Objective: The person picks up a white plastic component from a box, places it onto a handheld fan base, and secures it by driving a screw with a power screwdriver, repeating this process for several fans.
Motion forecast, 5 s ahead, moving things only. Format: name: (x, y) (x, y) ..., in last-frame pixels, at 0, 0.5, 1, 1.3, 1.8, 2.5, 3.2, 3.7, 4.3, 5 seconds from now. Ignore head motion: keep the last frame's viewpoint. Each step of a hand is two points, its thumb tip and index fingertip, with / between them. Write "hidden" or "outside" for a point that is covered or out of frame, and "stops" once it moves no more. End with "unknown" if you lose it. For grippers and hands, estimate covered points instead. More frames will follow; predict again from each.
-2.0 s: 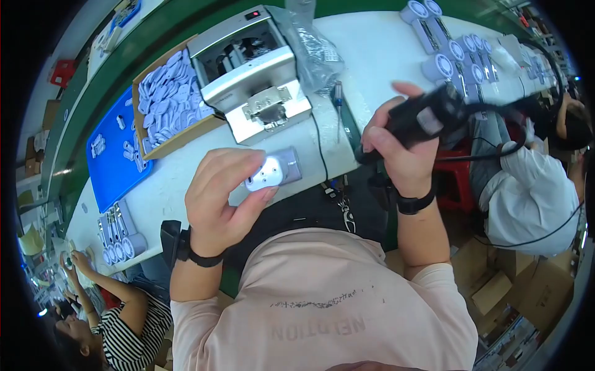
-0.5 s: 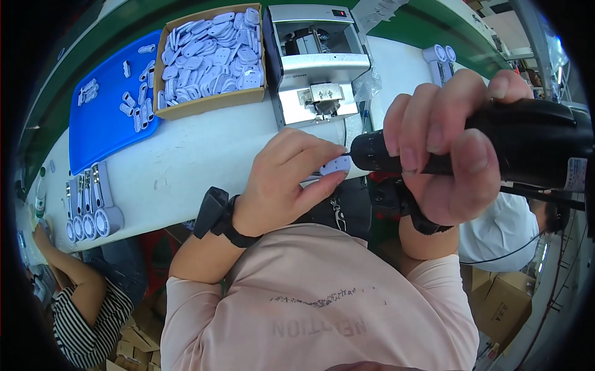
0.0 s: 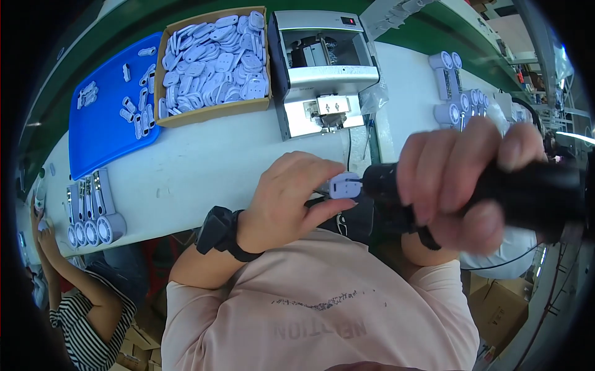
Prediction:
black power screwdriver: (483, 190) (410, 93) (496, 210) (477, 230) (500, 234) (467, 160) (444, 181) (376, 163) (472, 139) (507, 207)
lavender handheld fan: (338, 187) (338, 185) (341, 177) (339, 175) (323, 180) (142, 180) (140, 195) (139, 206) stops
lavender handheld fan: (448, 116) (448, 116) (448, 116) (448, 116) (448, 116) (453, 133) (396, 171) (338, 172) (327, 187) (323, 186)
white plastic end cap: hidden hidden hidden hidden hidden hidden (226, 87) (348, 171) (329, 185) (336, 179)
left hand: (347, 204)/(347, 172) (347, 199)/(344, 172) (348, 192)/(353, 175) (348, 190)/(352, 175) (318, 192)/(342, 167) (151, 168)/(134, 145) (219, 100)/(232, 77) (339, 184)/(352, 167) (328, 201)/(333, 183) (339, 190)/(342, 166)
right hand: (475, 191)/(512, 133) (366, 104)/(385, 70) (491, 232)/(518, 159) (463, 250)/(508, 179) (518, 239)/(540, 183) (451, 155)/(458, 155) (409, 183)/(425, 160) (347, 192)/(354, 157) (398, 131)/(439, 94) (508, 204)/(539, 135)

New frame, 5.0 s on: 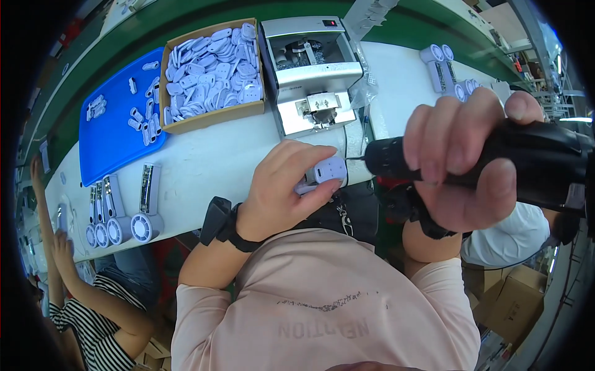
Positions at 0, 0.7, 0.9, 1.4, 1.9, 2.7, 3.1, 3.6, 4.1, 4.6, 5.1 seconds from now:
black power screwdriver: (488, 162) (456, 164) (469, 158) (391, 85) (393, 76) (485, 189) (498, 140) (479, 118) (480, 123) (418, 157) (368, 142)
lavender handheld fan: (318, 178) (336, 186) (341, 182) (322, 177) (325, 181) (329, 168) (321, 168) (207, 175) (169, 193) stops
lavender handheld fan: (458, 105) (458, 105) (458, 105) (458, 105) (458, 105) (458, 105) (458, 105) (458, 105) (460, 106) (368, 169) (337, 169)
white plastic end cap: (330, 171) (342, 183) (346, 179) (330, 172) (335, 176) (335, 164) (321, 162) hidden hidden hidden hidden
left hand: (335, 181)/(334, 157) (348, 191)/(345, 169) (350, 200)/(344, 173) (332, 190)/(324, 170) (335, 192)/(332, 168) (336, 182)/(340, 168) (326, 180)/(327, 163) (208, 174)/(188, 134) (171, 169)/(160, 145) (188, 96)/(191, 80) (316, 166)/(333, 150)
right hand: (488, 159)/(507, 83) (469, 204)/(485, 124) (470, 199)/(491, 119) (337, 101)/(355, 75) (332, 84)/(353, 60) (429, 190)/(465, 119) (387, 154)/(432, 116) (465, 121)/(473, 117) (464, 124)/(473, 126) (393, 175)/(405, 144) (345, 177)/(352, 136)

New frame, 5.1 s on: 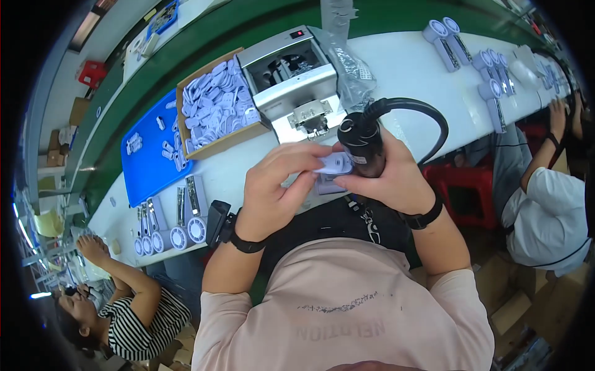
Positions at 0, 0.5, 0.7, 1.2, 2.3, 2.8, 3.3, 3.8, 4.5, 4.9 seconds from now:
black power screwdriver: (363, 144) (353, 149) (349, 151) (357, 148) (387, 132) (342, 123) (365, 87) (394, 89) (390, 92) (334, 62)
lavender handheld fan: (332, 176) (334, 174) (332, 174) (332, 171) (313, 184) (319, 183) (312, 192) (297, 192) (302, 199) (303, 201)
white plastic end cap: (333, 164) (331, 168) (327, 179) (332, 168) (328, 173) (331, 177) (327, 187) (315, 183) (318, 189) (318, 190)
left hand: (311, 175)/(320, 158) (317, 185)/(325, 166) (318, 194)/(325, 173) (332, 188)/(340, 168) (338, 185)/(325, 158) (340, 185)/(330, 163) (338, 204)/(319, 180) (324, 198)/(307, 175) (328, 200)/(312, 178) (330, 202)/(313, 180)
right hand: (342, 183)/(346, 140) (337, 189)/(336, 144) (334, 187)/(335, 144) (342, 184)/(346, 144) (388, 130)/(380, 7) (298, 157)/(320, 60) (317, 111)/(347, 37) (321, 116)/(332, 84) (323, 109)/(337, 71) (288, 82)/(300, 58)

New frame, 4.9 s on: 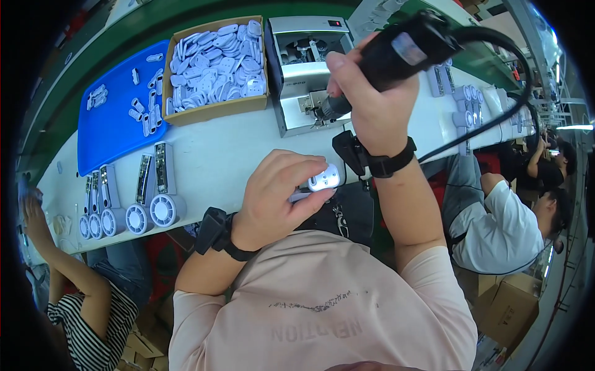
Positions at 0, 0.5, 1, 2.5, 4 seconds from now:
black power screwdriver: (390, 63) (478, 132) (485, 180) (440, 128) (372, 147)
lavender handheld fan: (312, 185) (312, 184) (322, 184) (184, 190) (184, 191)
lavender handheld fan: (436, 81) (436, 81) (436, 81) (436, 81) (321, 159)
left hand: (329, 191)/(326, 165) (329, 189)/(326, 164) (330, 190)/(333, 169) (181, 171)/(183, 136) (258, 120)/(263, 90)
right hand: (337, 62)/(358, 46) (440, 110)/(452, 63) (438, 185)/(463, 101) (422, 136)/(429, 123) (342, 173)/(349, 140)

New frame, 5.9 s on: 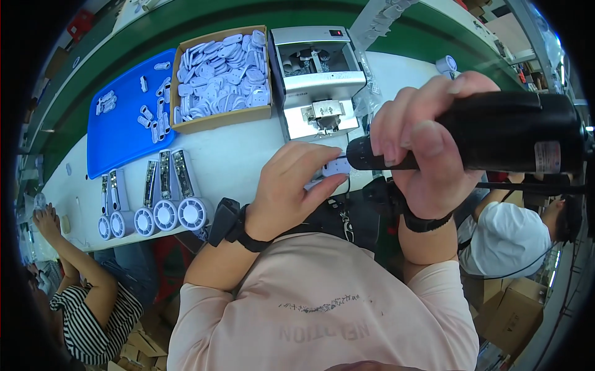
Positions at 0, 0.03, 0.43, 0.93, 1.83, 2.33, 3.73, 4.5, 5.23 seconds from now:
black power screwdriver: (474, 137) (473, 134) (456, 160) (391, 80) (464, 162) (473, 175) (455, 144) (438, 166) (348, 148)
lavender handheld fan: (329, 171) (329, 171) (331, 175) (323, 179) (327, 177) (329, 177) (211, 186) (211, 180) (211, 180)
lavender handheld fan: (476, 138) (476, 138) (476, 138) (476, 138) hidden hidden (438, 122) (380, 165) (339, 169)
white plastic end cap: (337, 166) (337, 167) (340, 173) (330, 177) (334, 172) (333, 172) hidden hidden hidden
white plastic end cap: hidden hidden hidden hidden hidden hidden hidden (214, 106) (328, 161)
left hand: (339, 182)/(337, 154) (340, 182)/(338, 155) (346, 186)/(342, 162) (336, 192)/(328, 170) (337, 186)/(335, 163) (338, 187)/(339, 170) (204, 153)/(184, 148) (210, 116)/(210, 103) (321, 174)/(328, 154)
right hand: (419, 142)/(446, 77) (415, 141)/(443, 77) (419, 168)/(453, 107) (331, 94)/(351, 68) (400, 174)/(438, 103) (408, 175)/(446, 116) (440, 147)/(454, 145) (413, 178)/(425, 149) (333, 185)/(344, 140)

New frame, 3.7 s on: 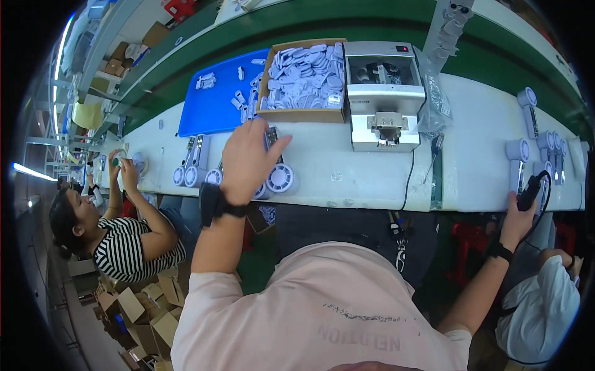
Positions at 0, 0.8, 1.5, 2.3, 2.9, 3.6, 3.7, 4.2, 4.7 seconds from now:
black power screwdriver: (529, 193) (493, 201) (404, 160) (398, 162) (396, 158) (494, 171) (506, 156) (418, 89) (428, 153)
lavender handheld fan: (517, 164) (436, 188) (380, 173) (373, 175) (372, 175) (369, 185) (365, 184) (369, 188) (369, 188)
white plastic end cap: hidden (292, 99) (380, 167) (373, 168) (371, 174) (368, 186) (366, 182) (375, 186) (378, 184)
left hand: (282, 139)/(266, 130) (287, 106)/(289, 96) (372, 178)/(381, 160) (370, 181)/(374, 162) (360, 187)/(374, 172) (365, 201)/(380, 185) (364, 202)/(375, 185) (376, 203)/(378, 179) (381, 197)/(380, 170)
right hand: (514, 193)/(528, 194) (464, 209)/(483, 180) (381, 192)/(402, 152) (377, 194)/(392, 150) (377, 193)/(391, 151) (451, 171)/(463, 146) (453, 146)/(475, 114) (376, 108)/(390, 89) (454, 169)/(454, 72)

